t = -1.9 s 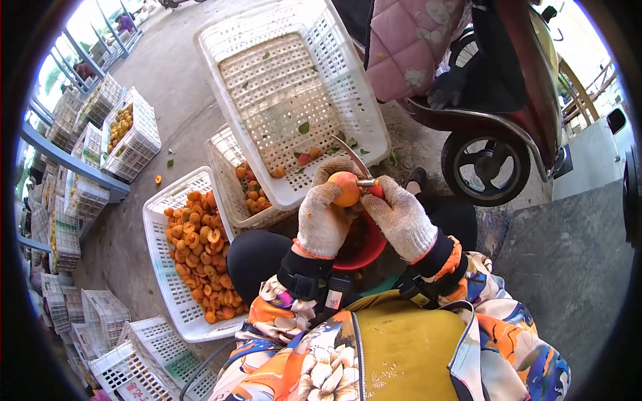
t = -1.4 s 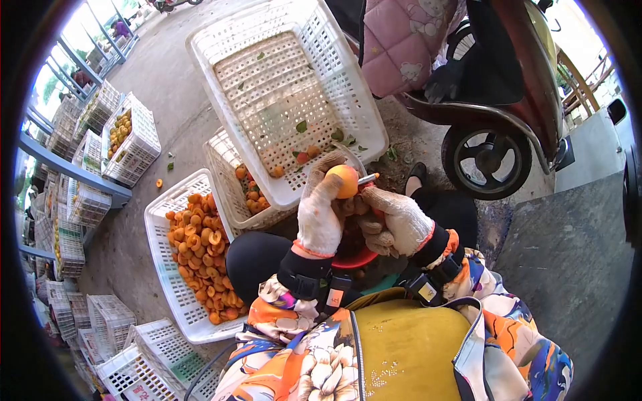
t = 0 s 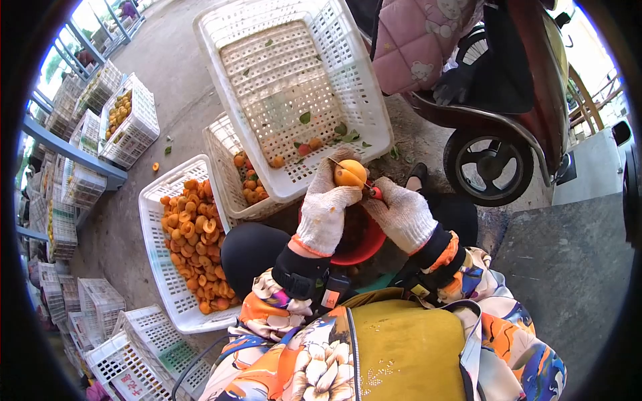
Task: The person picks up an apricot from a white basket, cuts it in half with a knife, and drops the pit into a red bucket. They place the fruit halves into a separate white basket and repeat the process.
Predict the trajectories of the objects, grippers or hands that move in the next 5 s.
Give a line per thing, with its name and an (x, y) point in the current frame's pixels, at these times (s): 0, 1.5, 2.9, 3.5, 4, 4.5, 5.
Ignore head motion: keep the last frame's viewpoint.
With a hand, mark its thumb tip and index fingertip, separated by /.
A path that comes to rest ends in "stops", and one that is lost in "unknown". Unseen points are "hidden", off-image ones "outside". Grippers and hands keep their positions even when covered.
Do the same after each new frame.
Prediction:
curved knife with red handle: (368, 188) (390, 169) (379, 122) (404, 175) (433, 143) (442, 135) (441, 137)
orange apricot with blush: (350, 174) (341, 176) (327, 189) (200, 194) hidden hidden hidden
orange apricot: (315, 143) (315, 143) (315, 143) (315, 143) (315, 143) (331, 130) (357, 108)
left hand: (355, 188)/(352, 155) (323, 179)/(343, 152) (320, 162)/(331, 152) (191, 177)/(199, 171) (318, 122)/(321, 113) (317, 144)/(318, 140) (359, 111)/(357, 102)
right hand: (366, 202)/(371, 190) (375, 183)/(376, 154) (361, 115)/(345, 118) (397, 187)/(391, 175) (431, 147)/(420, 146) (438, 135)/(431, 138) (438, 146)/(430, 141)

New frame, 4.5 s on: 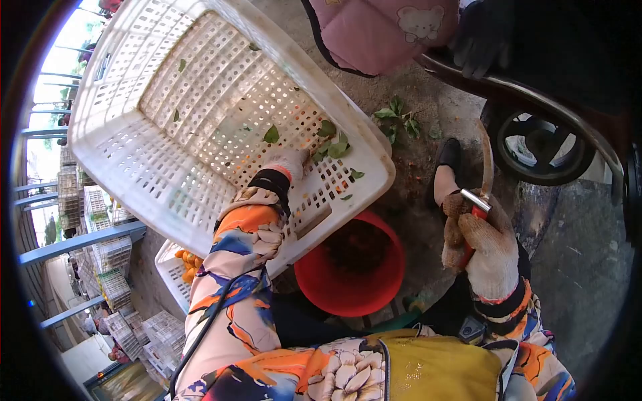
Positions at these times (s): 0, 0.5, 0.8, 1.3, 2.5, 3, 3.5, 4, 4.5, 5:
curved knife with red handle: (476, 200) (474, 211) (428, 236) (374, 324) (380, 290) (419, 244) (399, 275) (331, 392) outside (287, 399)
orange apricot: (296, 170) (293, 184) (291, 277) (256, 353) hidden hidden hidden hidden hidden hidden
red and orange apricot: (288, 172) (288, 172) (288, 172) (288, 172) (288, 172) (284, 188) (273, 234) (312, 376) (250, 395) (264, 392)
left hand: (298, 167)/(300, 155) (289, 209)/(297, 156) (267, 302)/(295, 242) (245, 368)/(245, 328) (234, 218)/(240, 197) (293, 174)/(292, 166) (257, 261)/(272, 202) (317, 381)/(298, 368) outside/(235, 382) outside/(257, 382)
right hand: (466, 211)/(454, 197) (463, 242)/(450, 216) (421, 256)/(409, 245) (369, 343)/(356, 320) (377, 314)/(369, 290) (413, 267)/(404, 247) (397, 298)/(388, 271) (328, 400)/(320, 382) outside/(296, 395) outside/(298, 398)

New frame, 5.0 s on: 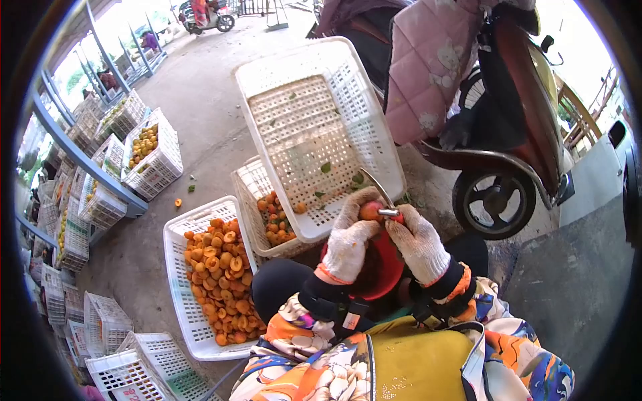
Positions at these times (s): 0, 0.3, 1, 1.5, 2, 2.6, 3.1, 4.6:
curved knife with red handle: (389, 212) (395, 211) (390, 213) (392, 223) (391, 225) (387, 225) (385, 219) hidden
right hand: (388, 225)/(389, 225) (393, 224)/(390, 225) (388, 225)/(386, 223) (398, 229)/(388, 236) (390, 235)/(391, 235) (385, 237)/(387, 229) (382, 231)/(387, 226) (380, 227)/(379, 201)

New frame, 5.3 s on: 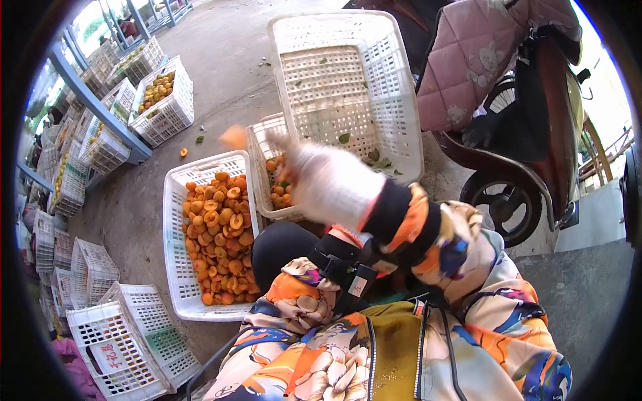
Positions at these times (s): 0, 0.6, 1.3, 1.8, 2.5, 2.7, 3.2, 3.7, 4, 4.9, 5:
curved knife with red handle: hidden (438, 137) (421, 150) (427, 199) (462, 168) (462, 164) (458, 163) (456, 170) (431, 194) stops
red and orange apricot: (390, 191) (376, 188) (365, 182) (228, 181) hidden hidden hidden hidden hidden hidden hidden
small yellow-orange apricot: (314, 173) (314, 173) (314, 173) (314, 173) (341, 159) (349, 155) (371, 146) (429, 145) (426, 183) (401, 187) (407, 191)
left hand: (365, 205)/(373, 187) (364, 167)/(378, 162) (368, 171)/(371, 161) (220, 163)/(227, 160) (346, 157)/(346, 154) (321, 171)/(317, 172) (362, 146)/(364, 148) (405, 146)/(409, 140) (407, 187)/(412, 180) (395, 197)/(392, 172) (401, 199)/(398, 174)
right hand: (307, 163)/(298, 147) (403, 133)/(411, 110) (399, 153)/(394, 146) (423, 207)/(418, 202) (457, 175)/(451, 174) (456, 169)/(450, 168) (454, 168)/(448, 166) (453, 181)/(448, 176) (429, 209)/(427, 204) (424, 207)/(417, 206) (427, 207)/(419, 206)

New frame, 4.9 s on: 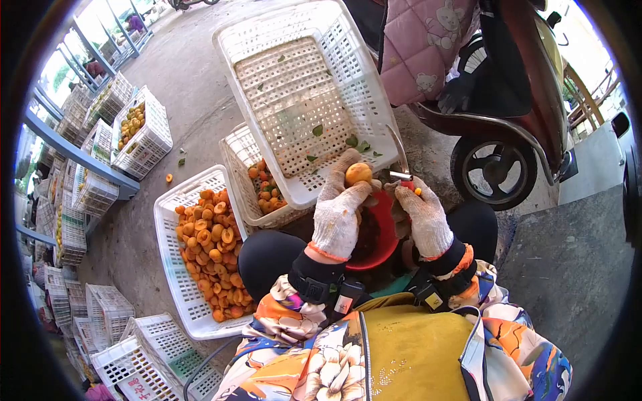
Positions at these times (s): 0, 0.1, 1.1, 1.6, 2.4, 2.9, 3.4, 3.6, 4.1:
curved knife with red handle: (403, 176) (405, 176) (381, 188) (389, 184) (419, 133) (403, 133) (393, 71) (389, 75) (426, 108)
large white plastic basket with leaves: (301, 96) (301, 96) (301, 96) (301, 96) (298, 103) (300, 110) (298, 93) (292, 93) (298, 98)
left hand: (362, 185)/(356, 158) (368, 186)/(362, 159) (185, 245)/(190, 246) (200, 156)/(196, 146) (294, 193)/(283, 194) (278, 187)/(266, 186) (218, 109)/(222, 120) (229, 112)/(230, 121) (254, 135)/(239, 142)
right hand: (397, 189)/(390, 189) (401, 188)/(393, 188) (380, 198)/(378, 203) (389, 195)/(384, 199) (410, 134)/(407, 142) (396, 137)/(394, 139) (391, 83)/(383, 81) (385, 85)/(379, 85) (419, 120)/(417, 117)

